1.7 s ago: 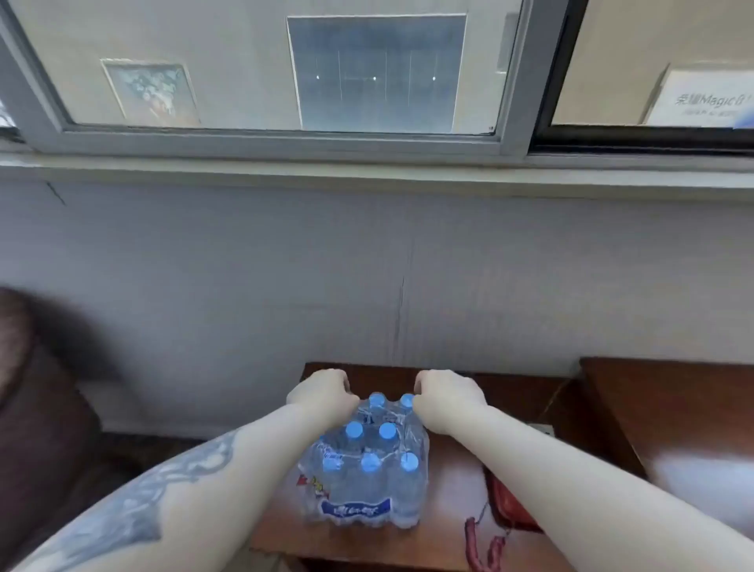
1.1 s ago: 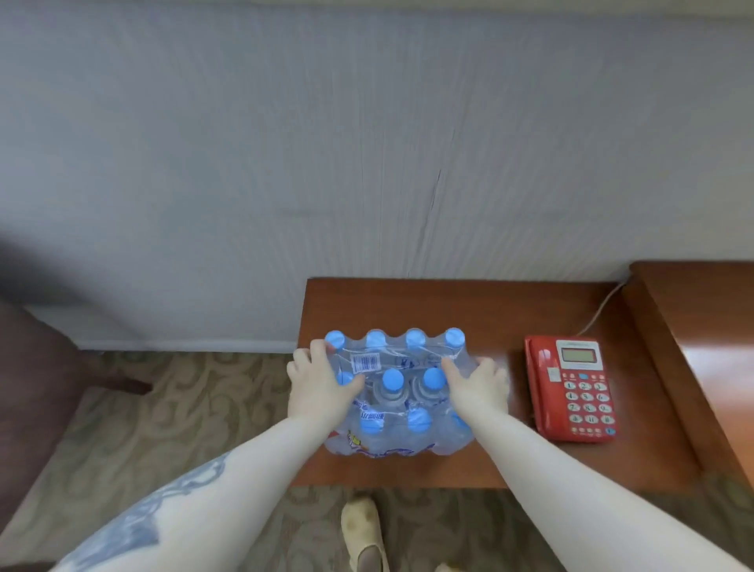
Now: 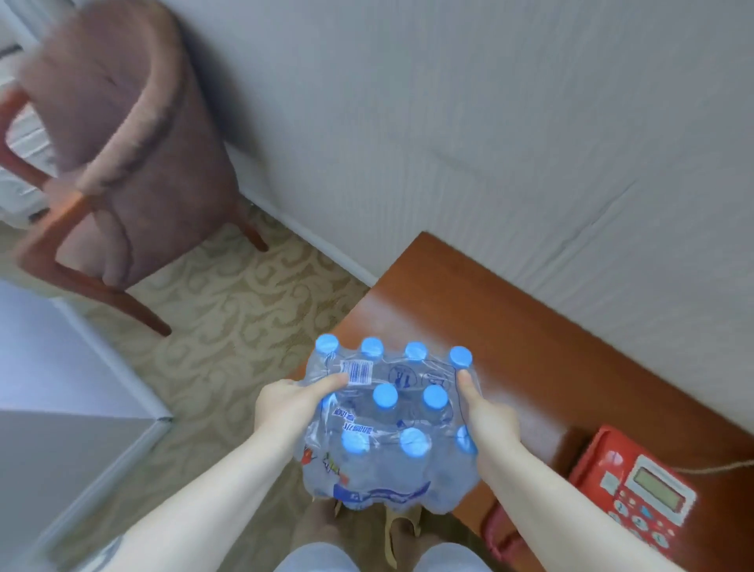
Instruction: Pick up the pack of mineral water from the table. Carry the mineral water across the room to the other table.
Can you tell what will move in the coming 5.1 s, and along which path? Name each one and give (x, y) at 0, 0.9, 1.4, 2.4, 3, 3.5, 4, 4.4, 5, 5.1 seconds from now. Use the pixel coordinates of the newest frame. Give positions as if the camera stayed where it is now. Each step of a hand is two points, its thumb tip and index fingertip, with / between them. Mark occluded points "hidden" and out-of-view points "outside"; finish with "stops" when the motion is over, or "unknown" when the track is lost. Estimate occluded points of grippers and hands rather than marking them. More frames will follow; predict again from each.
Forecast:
shrink-wrapped pack of water bottles: (391, 429) outside hidden hidden hidden hidden hidden hidden hidden hidden
water bottle with blue cap: (385, 408) outside hidden hidden hidden hidden hidden hidden hidden hidden
water bottle with blue cap: (432, 409) outside hidden hidden hidden hidden hidden hidden hidden hidden
right hand: (461, 371)/(462, 409) outside unknown

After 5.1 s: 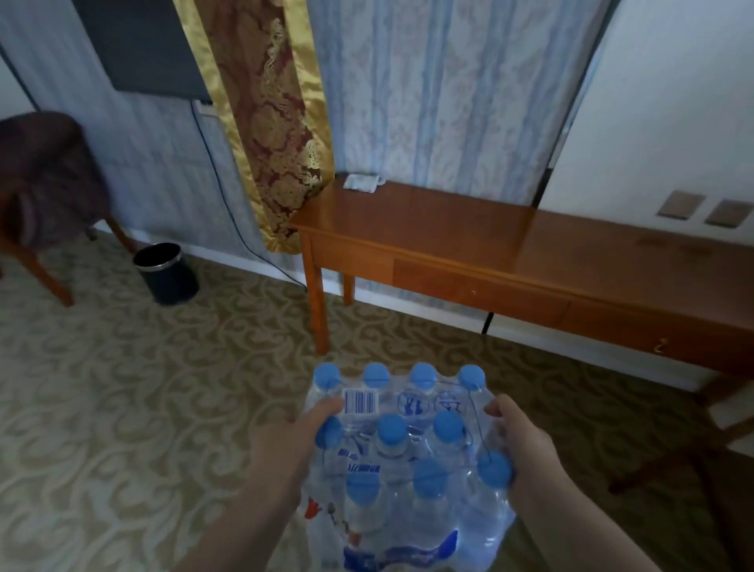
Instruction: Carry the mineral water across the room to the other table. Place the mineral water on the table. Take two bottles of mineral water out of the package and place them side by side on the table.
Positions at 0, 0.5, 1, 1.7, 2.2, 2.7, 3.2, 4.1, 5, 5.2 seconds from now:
shrink-wrapped pack of water bottles: (406, 469) (388, 305) (366, 225) (381, 185) (378, 178) (377, 186) stops
water bottle with blue cap: (392, 443) (377, 277) (359, 198) (377, 162) (376, 156) (374, 144) (374, 152) (370, 123) (369, 92) (372, 67)
water bottle with blue cap: (447, 441) (412, 273) (386, 197) (398, 161) (395, 156) (391, 145) (392, 153) (388, 132) (388, 92) (390, 65)
left hand: (347, 400)/(334, 427) (348, 245)/(342, 271) (340, 162)/(335, 191) (361, 136)/(356, 157) (363, 136)/(359, 153) (374, 137)/(370, 128) (378, 154)/(380, 147) (385, 122)/(371, 114) (387, 76)/(373, 75) (393, 44)/(379, 44)
right hand: (480, 406)/(481, 415) (436, 259)/(438, 267) (407, 193)/(413, 198) (416, 156)/(417, 161) (412, 153)/(411, 159) (394, 138)/(403, 135) (387, 156)/(390, 147) (383, 125)/(394, 122) (390, 78)/(399, 76) (397, 41)/(405, 43)

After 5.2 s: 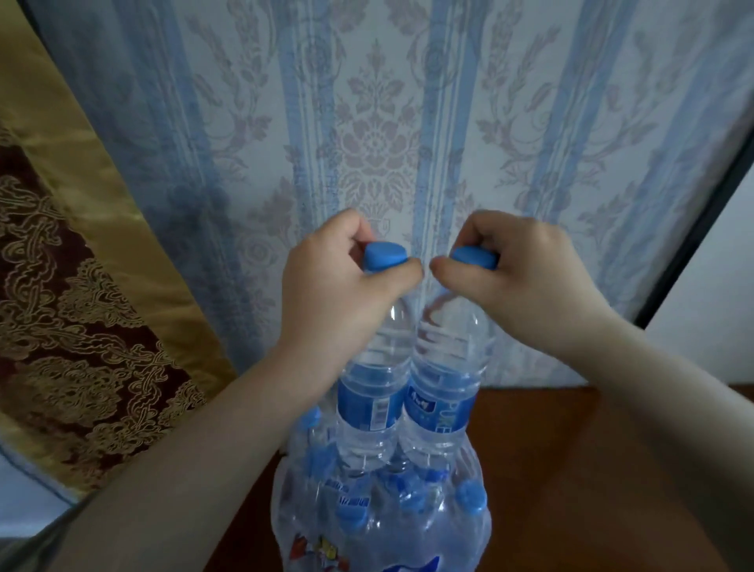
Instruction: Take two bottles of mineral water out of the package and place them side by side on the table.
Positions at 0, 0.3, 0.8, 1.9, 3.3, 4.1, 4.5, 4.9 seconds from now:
water bottle with blue cap: (376, 360) (438, 305) (598, 434) (551, 362) (543, 356) stops
water bottle with blue cap: (449, 360) (512, 316) (675, 439) (583, 358) (572, 355) stops
left hand: (418, 264)/(371, 266) (490, 236)/(441, 226) (622, 368)/(578, 355) (561, 331)/(536, 325) (547, 332)/(536, 314) (546, 333)/(535, 315) (550, 330)/(537, 315) (554, 329)/(537, 318)
right hand: (438, 263)/(466, 269) (515, 220)/(548, 231) (639, 370)/(676, 372) (571, 321)/(588, 321) (564, 326)/(563, 319) (572, 326)/(573, 318) (561, 335)/(582, 325) (562, 336)/(578, 326)

